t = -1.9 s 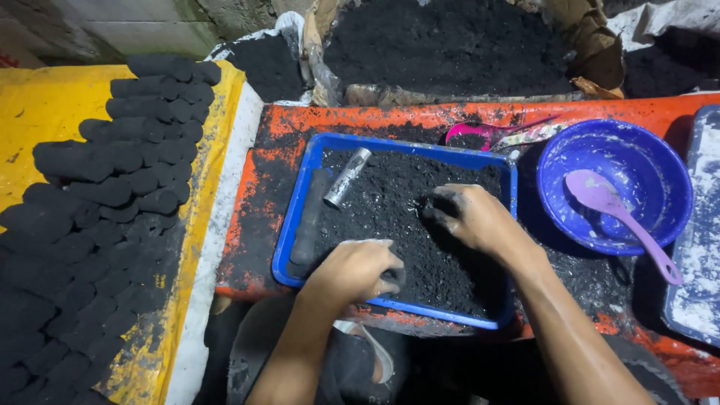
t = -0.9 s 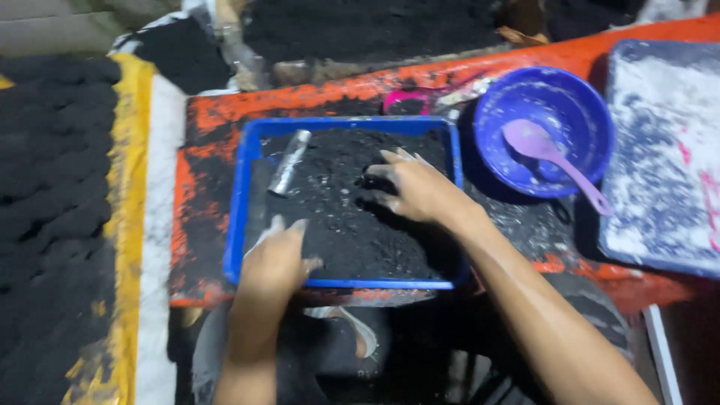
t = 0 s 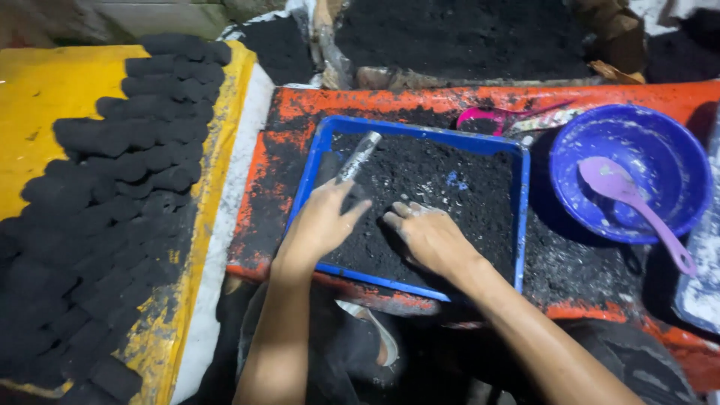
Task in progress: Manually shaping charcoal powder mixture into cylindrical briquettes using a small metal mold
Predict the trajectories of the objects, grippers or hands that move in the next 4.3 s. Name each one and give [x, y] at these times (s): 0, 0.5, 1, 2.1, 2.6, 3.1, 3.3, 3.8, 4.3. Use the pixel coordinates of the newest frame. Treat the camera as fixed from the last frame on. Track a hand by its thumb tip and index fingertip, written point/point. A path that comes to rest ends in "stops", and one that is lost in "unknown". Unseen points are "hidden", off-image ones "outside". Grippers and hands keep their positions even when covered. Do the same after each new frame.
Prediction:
black charcoal powder mixture: [419, 202] [423, 202] [414, 210] [411, 211] [417, 201] [413, 213] [412, 212] [412, 216] [414, 201]
left hand: [366, 200]/[359, 188] [339, 202]/[324, 187] [342, 217]/[334, 201] [358, 232]/[362, 213] [367, 208]/[354, 187] [376, 199]/[360, 178] [391, 194]/[387, 189] [405, 201]/[397, 185] [358, 184]/[344, 162]
right hand: [408, 255]/[387, 218] [406, 228]/[401, 228] [426, 219]/[417, 194] [433, 213]/[420, 178] [407, 231]/[398, 226] [434, 204]/[426, 188] [428, 199]/[421, 178] [435, 206]/[427, 186] [420, 252]/[386, 218]

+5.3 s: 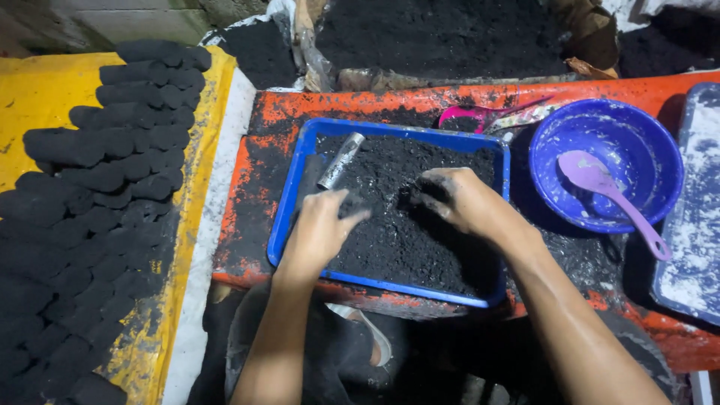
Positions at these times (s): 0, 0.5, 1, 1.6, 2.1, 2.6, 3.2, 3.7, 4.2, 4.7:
left hand: [363, 213]/[349, 195] [397, 188]/[382, 189] [385, 201]/[375, 180] [380, 192]/[386, 169] [396, 178]/[381, 177] [386, 194]/[375, 176] [401, 197]/[380, 173] [390, 191]/[384, 166] [400, 187]/[385, 180] [400, 186]/[391, 176]
right hand: [425, 205]/[416, 180] [441, 217]/[436, 207] [440, 228]/[435, 207] [462, 276]/[461, 278] [449, 278]/[446, 261] [441, 199]/[440, 175] [436, 204]/[435, 200] [438, 198]/[435, 194] [430, 216]/[423, 207] [426, 240]/[417, 227]

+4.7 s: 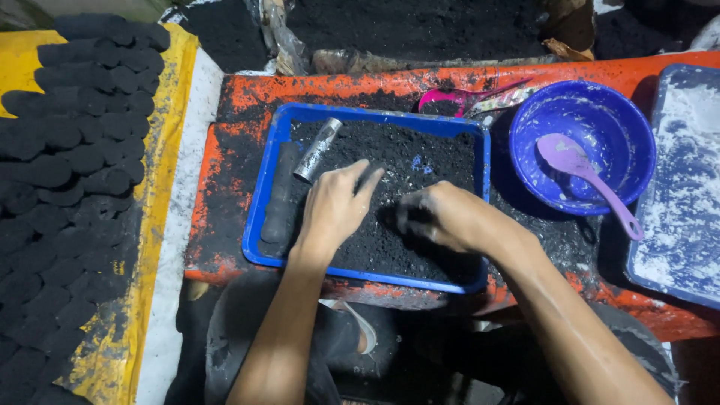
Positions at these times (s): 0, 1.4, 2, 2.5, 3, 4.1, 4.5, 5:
black charcoal powder mixture: [382, 200] [379, 194] [377, 203] [362, 206] [363, 205] [376, 198] [371, 204] [370, 206]
left hand: [378, 174]/[368, 163] [397, 270]/[404, 238] [338, 177]/[326, 163] [303, 259]/[298, 249] [294, 256]/[306, 240] [368, 185]/[358, 162] [305, 203]/[302, 193] [294, 243]/[294, 237]
right hand: [406, 229]/[397, 215] [443, 267]/[440, 262] [409, 253]/[421, 243] [389, 226]/[395, 209] [382, 231]/[379, 201] [372, 257]/[368, 245] [380, 217]/[380, 198] [413, 180]/[404, 156]

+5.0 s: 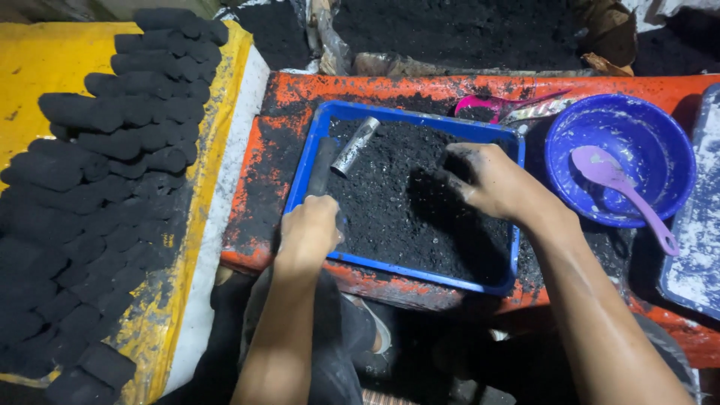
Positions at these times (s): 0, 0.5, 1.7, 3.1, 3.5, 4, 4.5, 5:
black charcoal powder mixture: [407, 200] [411, 201] [419, 197] [430, 189] [409, 195] [407, 198] stops
left hand: [330, 230]/[330, 225] [376, 180]/[372, 173] [329, 123]/[340, 147] [339, 129]/[341, 156] [358, 144]/[356, 157] [374, 169]/[367, 162] [355, 226]/[355, 211] [364, 210]/[359, 191]
right hand: [454, 176]/[445, 153] [449, 170]/[446, 149] [332, 217]/[336, 225] [357, 212]/[351, 198] [421, 174]/[416, 157] [412, 163]/[410, 151] [407, 205]/[399, 151] [420, 209]/[408, 164]

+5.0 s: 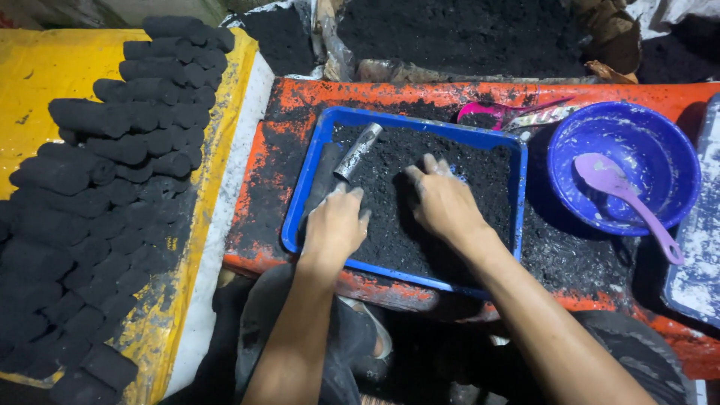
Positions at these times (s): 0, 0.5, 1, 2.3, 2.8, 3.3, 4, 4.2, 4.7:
black charcoal powder mixture: [405, 205] [406, 204] [411, 197] stops
left hand: [365, 216]/[361, 196] [396, 211]/[390, 181] [391, 199]/[382, 175] [416, 178]/[407, 168] [442, 189]/[428, 171] [410, 172]/[404, 177] [404, 163]/[388, 169] [402, 168]/[388, 165] [419, 203]/[416, 178]
right hand: [421, 215]/[410, 170] [424, 217]/[415, 181] [424, 189]/[419, 178] [436, 154]/[430, 182] [450, 129]/[436, 135] [483, 156]/[490, 134] [455, 172]/[449, 144] [441, 162]/[436, 142] [433, 173]/[429, 162]

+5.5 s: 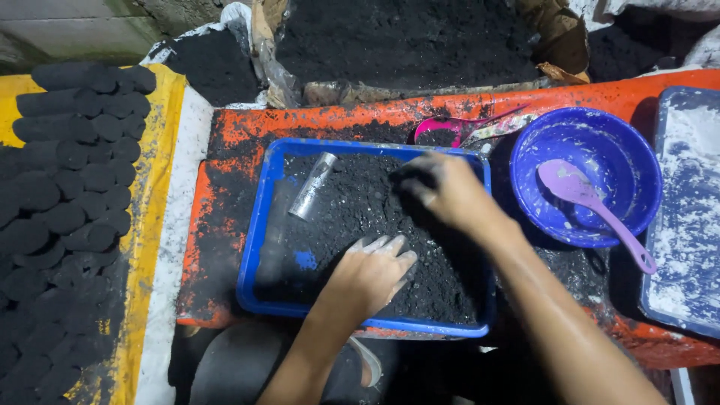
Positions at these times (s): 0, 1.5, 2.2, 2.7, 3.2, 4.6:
left hand: [404, 281]/[414, 255] [358, 217]/[335, 201] [386, 256]/[381, 221] [371, 228]/[362, 217] [351, 201]/[337, 199] [335, 257]/[335, 223]
right hand: [406, 185]/[399, 171] [420, 242]/[417, 219] [417, 229]/[425, 221] [417, 232]/[423, 217] [390, 244]/[380, 221] [369, 267]/[362, 257]

